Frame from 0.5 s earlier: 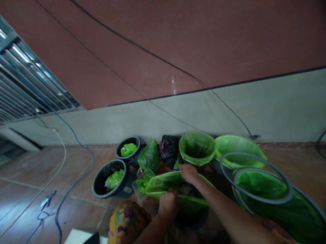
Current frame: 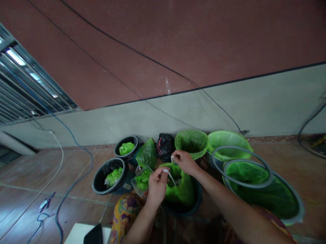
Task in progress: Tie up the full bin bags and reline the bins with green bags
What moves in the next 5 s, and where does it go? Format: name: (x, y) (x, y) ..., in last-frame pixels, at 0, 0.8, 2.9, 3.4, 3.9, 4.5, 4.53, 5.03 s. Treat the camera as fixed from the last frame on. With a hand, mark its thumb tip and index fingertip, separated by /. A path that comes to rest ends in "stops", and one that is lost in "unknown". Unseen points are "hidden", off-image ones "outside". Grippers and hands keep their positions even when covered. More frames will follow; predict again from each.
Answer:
left hand: (168, 170)/(171, 170) (163, 164)/(165, 157) (175, 175)/(175, 180) (173, 182)/(176, 179) (171, 178)/(173, 175) (169, 175)/(173, 174) (169, 175)/(173, 174) (171, 176)/(175, 176)
right hand: (174, 158)/(172, 159) (167, 171)/(166, 175) (180, 179)/(180, 183) (174, 173)/(167, 176) (176, 177)/(171, 179) (174, 169)/(171, 170) (174, 169)/(171, 170) (174, 169)/(174, 170)

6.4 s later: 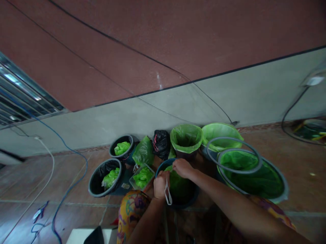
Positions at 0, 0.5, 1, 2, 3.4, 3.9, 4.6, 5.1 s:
green bag with white drawstring: (179, 184) (179, 184) (180, 187) (178, 186) (178, 185) (178, 183) (178, 186) (174, 173)
left hand: (167, 174)/(171, 177) (165, 166)/(166, 176) (176, 174)/(175, 179) (169, 174)/(172, 172) (167, 179)/(170, 177) (174, 187)/(167, 170) (172, 176)/(175, 178) (171, 178)/(163, 166)
right hand: (174, 169)/(174, 171) (177, 170)/(176, 171) (167, 164)/(164, 166) (175, 170)/(173, 171) (178, 165)/(177, 166) (183, 177)/(178, 172) unknown

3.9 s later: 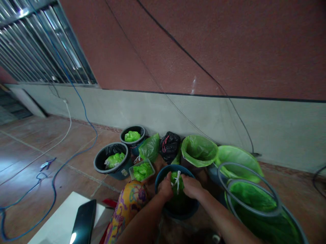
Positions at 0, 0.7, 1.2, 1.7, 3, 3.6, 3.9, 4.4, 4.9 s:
green bag with white drawstring: (177, 190) (177, 193) (178, 179) (159, 136) (153, 143) stops
empty green bin liner: (143, 171) (143, 171) (143, 171) (143, 171) (143, 171) (134, 177) (133, 175) (130, 175) (161, 164)
clear plastic tub: (143, 173) (143, 173) (143, 173) (143, 173) (137, 175) (130, 179) stops
left hand: (174, 192)/(170, 173) (176, 181)/(178, 185) (176, 183)/(170, 168) unknown

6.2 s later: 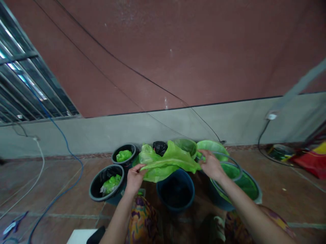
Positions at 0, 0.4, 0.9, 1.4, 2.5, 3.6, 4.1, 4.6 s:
empty green bin liner: (171, 163) (182, 169) (179, 177) (213, 175) (216, 172) (185, 218) (194, 210) (204, 192)
left hand: (147, 169)/(148, 167) (151, 176)/(158, 168) (137, 171)/(139, 170) (166, 170)/(168, 168) (165, 169)/(166, 172) (167, 177)/(170, 168) (170, 176)/(171, 169) (162, 168)/(165, 165)
right hand: (199, 160)/(195, 151) (179, 165)/(174, 167) (217, 168)/(212, 164) (178, 169)/(168, 155) (171, 150)/(168, 151) (181, 176)/(176, 173) unknown

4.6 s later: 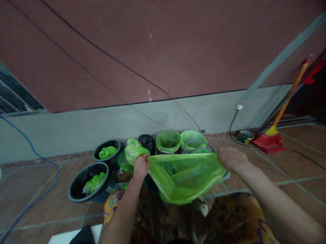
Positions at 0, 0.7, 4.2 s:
empty green bin liner: (184, 176) (178, 174) hidden
right hand: (221, 154)/(218, 159) (181, 145)/(178, 145) unknown

